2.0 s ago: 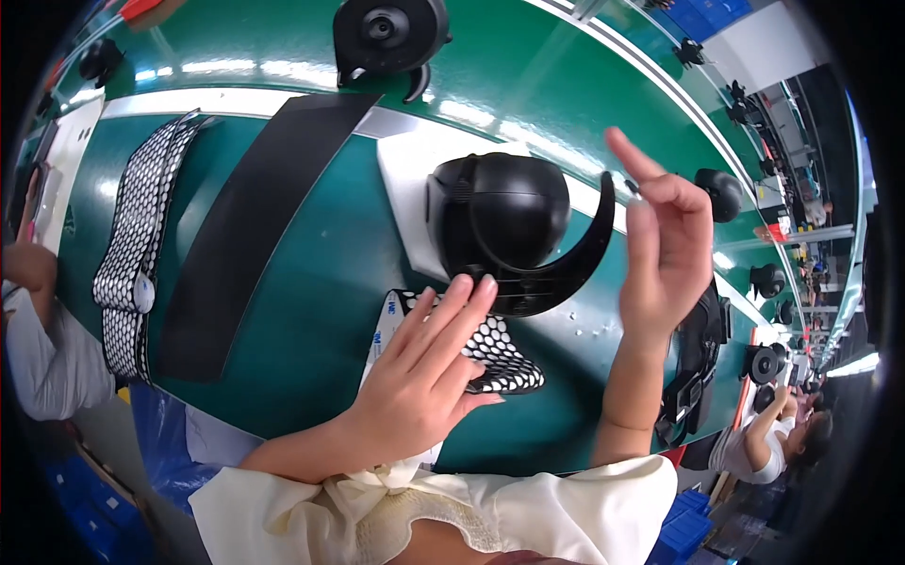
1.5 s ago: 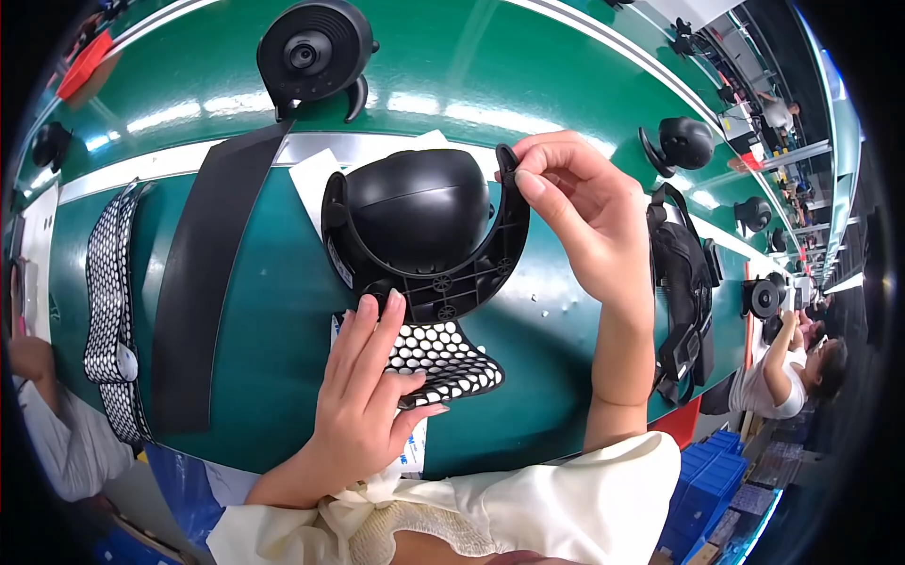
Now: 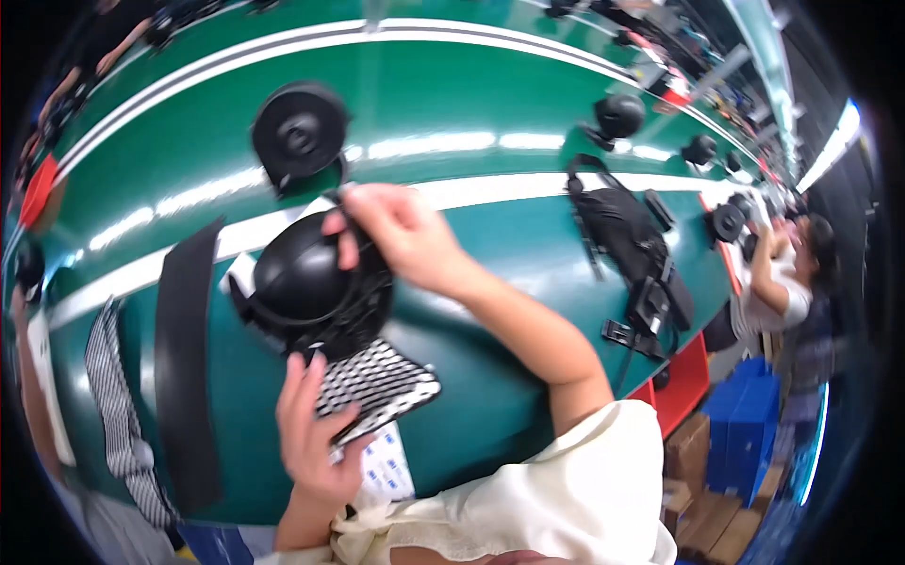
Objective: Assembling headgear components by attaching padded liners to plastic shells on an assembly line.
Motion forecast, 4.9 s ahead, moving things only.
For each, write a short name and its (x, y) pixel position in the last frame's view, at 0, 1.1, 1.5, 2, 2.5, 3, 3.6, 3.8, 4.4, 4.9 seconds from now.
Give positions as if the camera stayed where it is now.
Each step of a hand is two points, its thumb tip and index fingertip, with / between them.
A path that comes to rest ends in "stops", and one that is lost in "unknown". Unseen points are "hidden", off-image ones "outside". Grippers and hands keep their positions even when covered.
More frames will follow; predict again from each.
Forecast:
black plastic shell with crescent base: (314, 287) (303, 297) (303, 297) (295, 296) (288, 299) (279, 310) (295, 301) (298, 302) (302, 300) (307, 301)
black and white dotted adhesive pad sheet: (375, 388) (318, 433) (322, 425) (350, 395) (360, 402) (356, 403) (350, 404) (346, 411) (349, 407) (349, 404)
small round black pad: hidden hidden hidden (331, 316) (295, 317) (322, 303) (362, 281) (340, 393) (357, 300) (344, 314)
left hand: (377, 430)/(346, 411) (342, 439)/(312, 430) (336, 429)/(306, 426) (361, 424)/(338, 409) (372, 440)/(353, 426) (359, 437)/(346, 422) (346, 440)/(333, 423) (342, 442)/(331, 427) (333, 447)/(324, 425) (330, 445)/(319, 420)
right hand: (348, 194)/(331, 234) (356, 419)/(335, 403) (380, 422)/(344, 416) (346, 358)/(325, 313) (321, 344)/(298, 308) (334, 387)/(297, 323) (369, 361)/(316, 278) (349, 368)/(335, 381) (375, 293)/(364, 284) (367, 306)/(356, 302)

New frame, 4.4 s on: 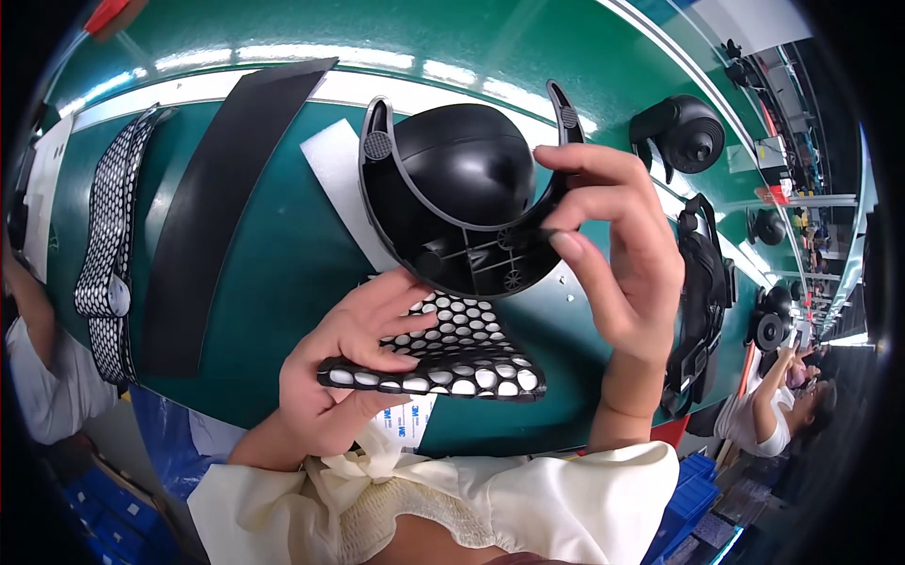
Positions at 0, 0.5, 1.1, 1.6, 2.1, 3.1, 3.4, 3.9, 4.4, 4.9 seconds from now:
black and white dotted adhesive pad sheet: (455, 353) (455, 349) (443, 349) (451, 345) (441, 318) (430, 340) (421, 351) (422, 338) stops
small round black pad: (544, 233) (507, 238) (500, 242) stops
small round black pad: hidden hidden hidden hidden hidden (552, 285) (556, 282) (536, 381) (548, 378) hidden
left hand: (410, 396)/(407, 363) (407, 393)/(403, 354) (391, 379)/(384, 342) (396, 373)/(386, 342) (413, 348)/(414, 312) (413, 377)/(394, 339) (415, 377)/(395, 353) (417, 359)/(402, 333) (405, 366)/(380, 338) (410, 359)/(392, 335)
right hand: (557, 234)/(563, 219) (531, 241)/(532, 232) (527, 273)/(516, 253) (530, 255)/(521, 226) (603, 268)/(563, 224) (510, 356)/(567, 282) (496, 355)/(543, 309) (512, 380)/(528, 370) (499, 377)/(526, 373) (501, 394)/(551, 343)

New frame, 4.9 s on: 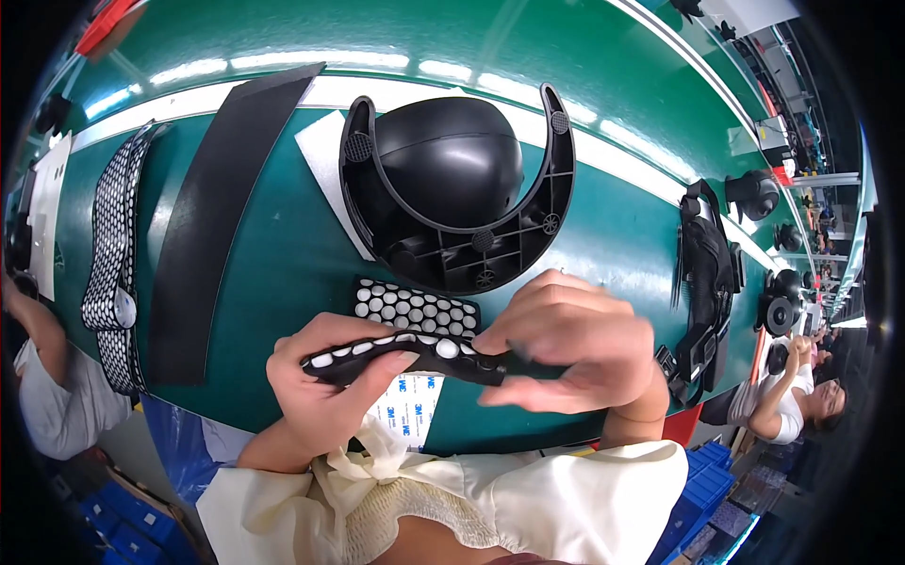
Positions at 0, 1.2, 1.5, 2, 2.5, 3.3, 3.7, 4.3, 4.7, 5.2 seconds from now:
black and white dotted adhesive pad sheet: (417, 339) (392, 349) (395, 344) (403, 341) (392, 344) (413, 344) (409, 350) (419, 365) (458, 363) (461, 359)
small round black pad: hidden hidden hidden hidden hidden hidden hidden (509, 298) (497, 280) (484, 280)
left hand: (406, 358)/(386, 334) (357, 320)/(330, 305) (349, 321)/(321, 305) (351, 325)/(319, 311) (349, 327)/(323, 318) (358, 354)/(332, 337) (414, 397)/(410, 374) (436, 411)/(438, 392) (435, 404)/(443, 390) (426, 404)/(433, 382)
right hand: (496, 391)/(540, 336) (491, 374)/(498, 338) (486, 356)/(496, 318) (475, 384)/(499, 310) (470, 368)/(483, 345) (474, 359)/(490, 313) (497, 360)/(517, 325) (538, 298)/(543, 285) (523, 289)/(517, 278) (513, 292)/(523, 280)

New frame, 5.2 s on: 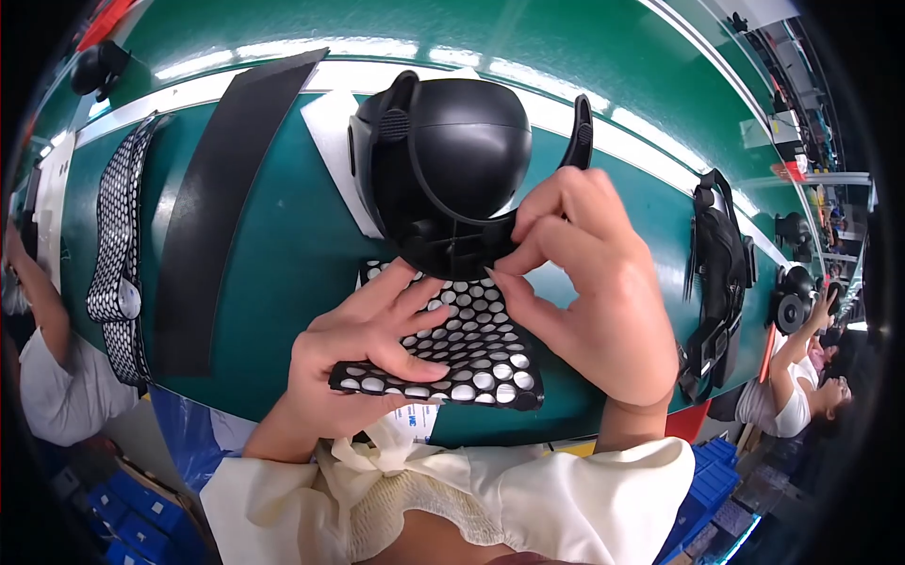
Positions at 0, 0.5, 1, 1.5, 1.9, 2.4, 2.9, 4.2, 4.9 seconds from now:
black and white dotted adhesive pad sheet: (464, 349) (457, 347) (454, 357) (431, 322) (418, 329) (410, 344) (420, 323) (427, 322) (429, 320)
small round black pad: hidden hidden hidden hidden (503, 349) (503, 356) (484, 382) (472, 380) (477, 389)
left hand: (428, 395)/(435, 372) (430, 389)/(436, 365) (415, 398)/(424, 372) (423, 374)/(416, 343) (411, 363)/(395, 334) (412, 375)/(396, 345) (446, 396)/(452, 368) (429, 392)/(438, 375) (424, 390)/(436, 381)
right hand: (519, 279)/(529, 267) (518, 261)/(493, 248) (517, 270)/(520, 268) (521, 264)/(521, 263) (508, 402)/(515, 332) (499, 372)/(501, 334) (487, 383)/(493, 317) (468, 401)/(501, 397) (473, 407)/(500, 399)

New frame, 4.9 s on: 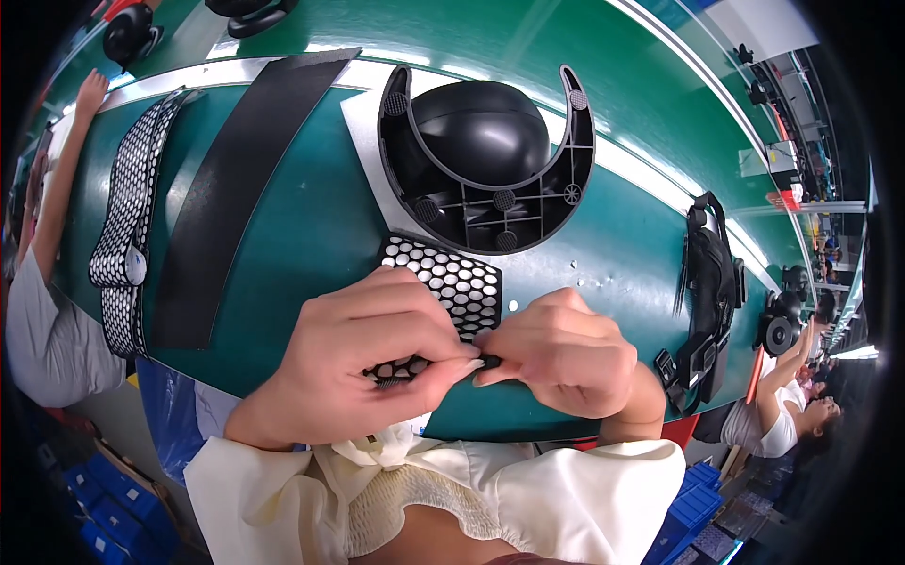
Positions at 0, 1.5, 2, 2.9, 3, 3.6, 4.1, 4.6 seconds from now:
black plastic shell with crescent base: (484, 164) (484, 164) (484, 164) (484, 164) (483, 155) (482, 160) (500, 156) (682, 166)
black and white dotted adhesive pad sheet: (448, 294) (441, 297) (444, 322) (451, 332) (450, 323) (464, 320) (452, 312) (449, 334)
small round black pad: (489, 362) (485, 347) (527, 293) (587, 204) (566, 197) (554, 207) hidden hidden
left hand: (437, 362)/(452, 350) (437, 339)/(440, 339) (417, 335)/(407, 321) (424, 279)/(438, 273) (420, 270)/(434, 259) (421, 252)/(429, 266) (400, 264)/(404, 231) (399, 308)/(395, 255)
right hand: (483, 381)/(512, 369) (485, 368)/(492, 332) (497, 370)/(504, 323) (601, 206)/(597, 198) (585, 205)/(584, 196) (567, 211)/(583, 191) (530, 215)/(503, 175) (635, 158)/(630, 131)

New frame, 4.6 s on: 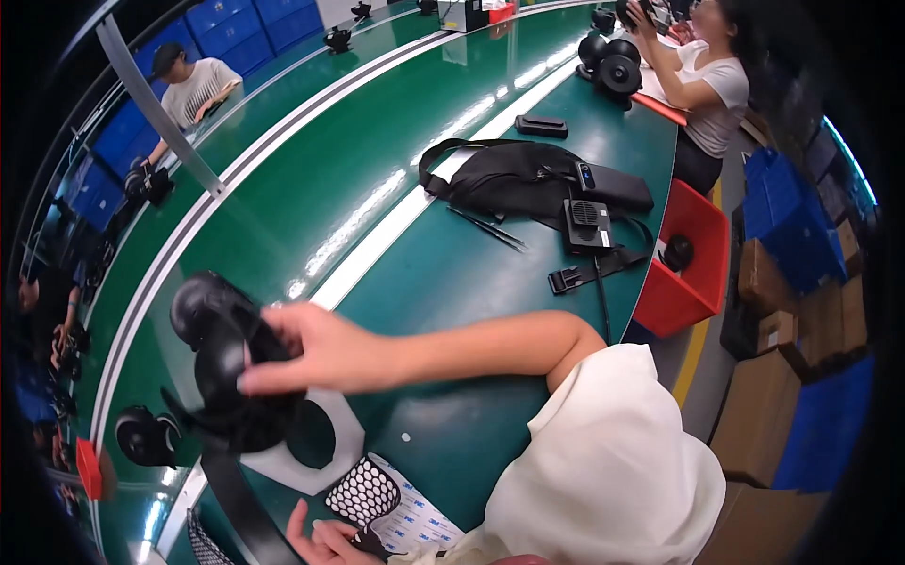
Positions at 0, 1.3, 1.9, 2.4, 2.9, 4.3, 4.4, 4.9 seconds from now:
black plastic shell with crescent base: (243, 384) (347, 163) stops
black plastic shell with crescent base: (202, 305) (251, 260) (278, 447) (308, 425) (293, 418) stops
black and white dotted adhesive pad sheet: (368, 500) (365, 495) (369, 493) (360, 490) (353, 503) (316, 497) (317, 499) (316, 505)
left hand: (319, 520)/(300, 501) (342, 509)/(326, 491) (333, 498)/(256, 509) (337, 478)/(266, 472) (317, 500)/(295, 492) (342, 507)/(309, 500) (338, 510)/(313, 504) (338, 510)/(311, 496)
right hand: (255, 386)/(251, 365) (259, 285)/(204, 264) (274, 433)/(237, 355) (335, 414)/(259, 390) (348, 443)/(319, 405) (337, 488)/(316, 468) (336, 486)/(315, 470) (338, 484)/(313, 478)

